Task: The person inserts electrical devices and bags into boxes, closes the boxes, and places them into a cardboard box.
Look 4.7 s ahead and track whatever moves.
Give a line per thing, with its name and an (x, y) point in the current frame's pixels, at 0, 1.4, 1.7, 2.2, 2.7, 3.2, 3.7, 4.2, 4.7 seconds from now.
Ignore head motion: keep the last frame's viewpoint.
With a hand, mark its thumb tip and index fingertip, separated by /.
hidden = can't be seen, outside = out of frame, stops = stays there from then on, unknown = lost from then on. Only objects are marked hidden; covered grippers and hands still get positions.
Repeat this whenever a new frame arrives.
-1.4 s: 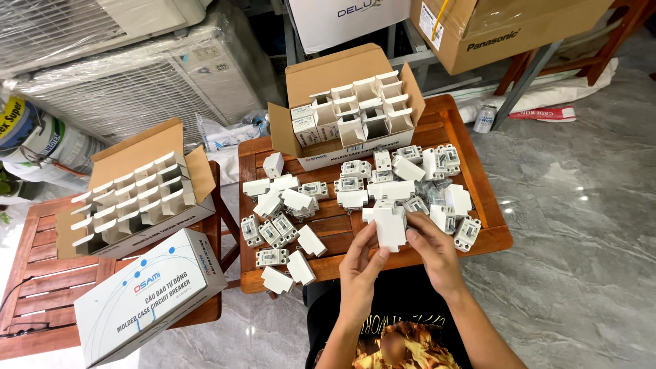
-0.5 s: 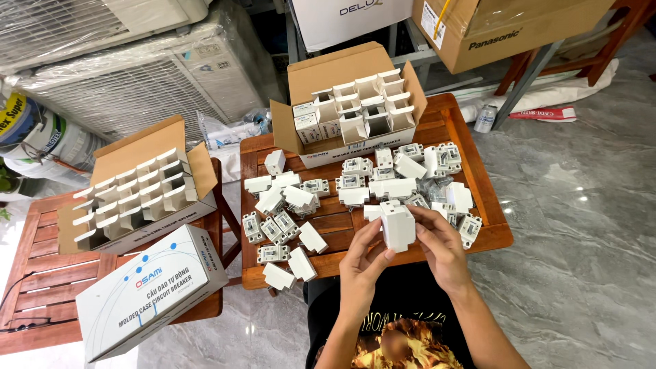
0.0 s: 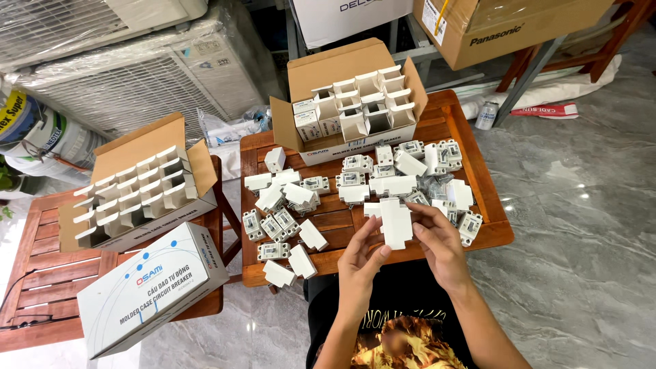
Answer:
left hand: (388, 248)/(375, 219) (415, 259)/(388, 216) (409, 254)/(391, 215) (401, 251)/(384, 213) (399, 250)/(381, 212) (405, 255)/(386, 213) (400, 252)/(375, 214) (407, 249)/(384, 212) (410, 252)/(388, 210)
right hand: (415, 228)/(409, 205) (419, 222)/(405, 204) (417, 222)/(402, 210) (412, 226)/(401, 217) (411, 230)/(400, 217) (413, 230)/(404, 220) (414, 231)/(403, 213) (419, 225)/(400, 212) (418, 228)/(403, 207)

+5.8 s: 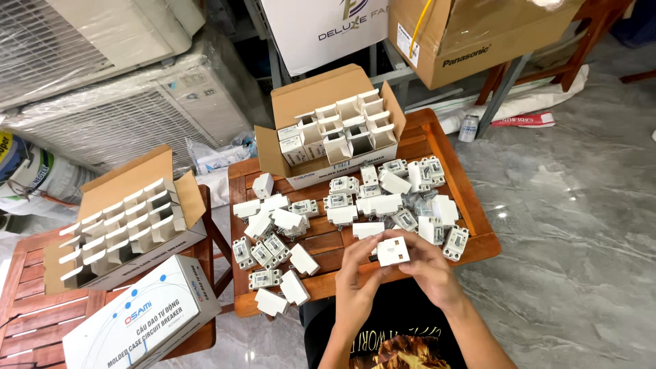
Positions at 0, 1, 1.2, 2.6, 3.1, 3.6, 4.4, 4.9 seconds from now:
white circuit breaker: (392, 252) (385, 244) (380, 236) (381, 235) (384, 235) (387, 240) stops
left hand: (388, 268)/(380, 238) (377, 255)/(367, 226) (367, 245)/(366, 228) (363, 236)/(379, 228) (380, 255)/(361, 220) (387, 262)/(371, 229) (393, 263)/(373, 230) (396, 261)/(379, 230)
right hand: (400, 267)/(387, 232) (401, 270)/(394, 226) (399, 272)/(391, 232) (392, 264)/(385, 239) (396, 256)/(390, 229) (403, 245)/(390, 233) stops

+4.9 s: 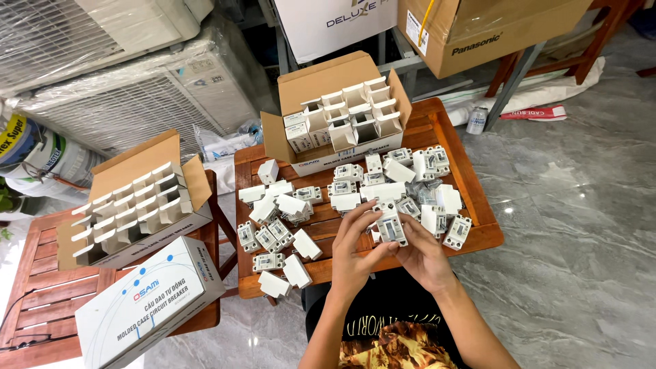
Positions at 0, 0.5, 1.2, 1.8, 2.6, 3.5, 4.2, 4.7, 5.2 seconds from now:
left hand: (396, 241)/(380, 211) (394, 236)/(379, 211) (391, 223)/(382, 210) (398, 248)/(371, 201) (395, 255)/(374, 210) (395, 253)/(372, 207) (390, 253)/(359, 203) (390, 252)/(360, 207) (392, 250)/(366, 208)
right hand: (407, 226)/(393, 214) (406, 226)/(390, 213) (404, 225)/(390, 211) (403, 224)/(388, 208) (386, 250)/(381, 221) (386, 246)/(381, 239) (387, 252)/(390, 211) (397, 243)/(397, 206) (400, 236)/(406, 198)

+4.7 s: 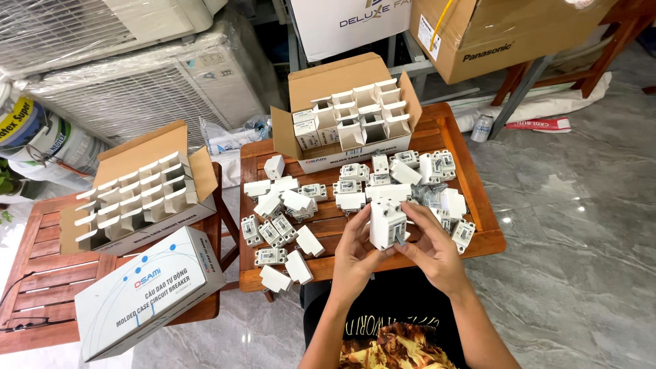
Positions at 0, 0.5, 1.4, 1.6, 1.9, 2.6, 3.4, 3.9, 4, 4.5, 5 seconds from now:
white circuit breaker: (387, 224) (390, 222) (393, 218) (392, 217) (395, 216) (393, 226) (379, 222) (379, 225) (378, 224) (391, 228) (421, 230)
left hand: (396, 252)/(368, 206) (398, 250)/(374, 208) (391, 245)/(379, 211) (391, 243)/(379, 209) (394, 242)/(382, 208) (389, 239)/(380, 212) (368, 226)/(374, 206) (364, 226)/(373, 207) (364, 226)/(371, 207) (381, 233)/(380, 216) (325, 130)/(325, 124)
right hand: (403, 244)/(405, 207) (406, 237)/(414, 199) (411, 231)/(406, 202) (411, 229)/(406, 202) (411, 228)/(405, 201) (400, 240)/(399, 208) (381, 248)/(390, 215) (387, 245)/(390, 216) (388, 245)/(389, 217) (388, 244)/(396, 216) (421, 237)/(435, 216)

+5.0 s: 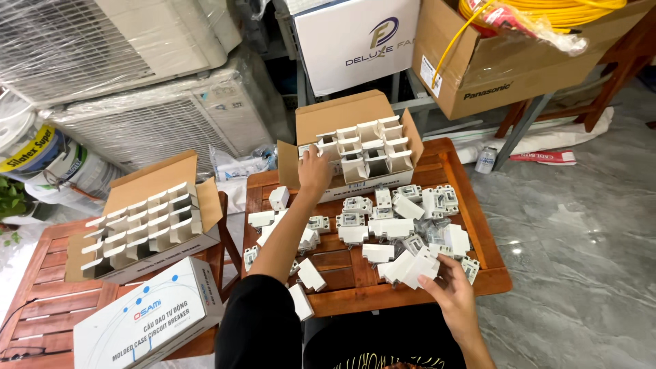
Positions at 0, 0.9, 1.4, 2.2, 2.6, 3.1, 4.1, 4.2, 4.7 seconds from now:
white circuit breaker: (421, 269) (373, 268) (365, 267) (355, 277) stops
small white carton: (328, 154) (360, 280) (351, 281) (349, 277) (350, 281) (351, 278) stops
left hand: (328, 164)/(328, 158) (354, 290)/(349, 269) (355, 297)/(347, 277) (357, 293)/(348, 269) (359, 292)/(351, 268) (357, 291)/(349, 268) (357, 290)/(348, 269) (358, 290)/(351, 270) (358, 289)/(355, 282)
right hand: (421, 277)/(435, 254) (378, 282)/(379, 251) (364, 284)/(369, 255) (361, 291)/(360, 269) (360, 286)/(359, 271) (361, 288)/(361, 274) (370, 287)/(374, 281) stops

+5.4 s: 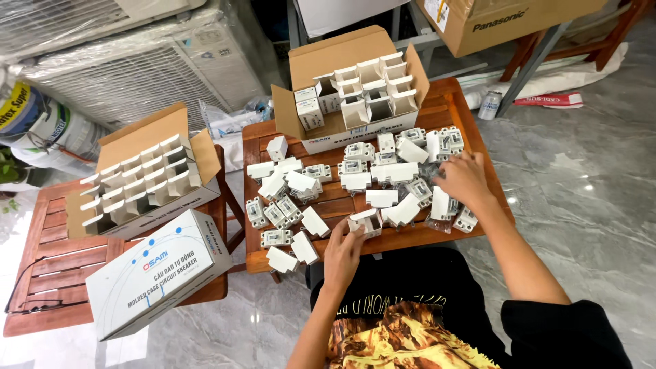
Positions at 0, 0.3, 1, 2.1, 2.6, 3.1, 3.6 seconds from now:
small clear bag of screws: (438, 174) (449, 168) (387, 200) (379, 218) (374, 213) (361, 217) hidden
left hand: (364, 234)/(362, 230) (360, 230)/(353, 216) (377, 216)/(383, 211) (366, 223)/(372, 215) (366, 221)/(360, 206) (346, 230)/(341, 221) (352, 234)/(351, 221)
right hand: (432, 179)/(440, 174) (439, 167)/(441, 169) (398, 215)/(394, 189) (390, 215)/(380, 218) (380, 222)/(381, 200) (370, 218)/(373, 212) (372, 214)/(374, 217)

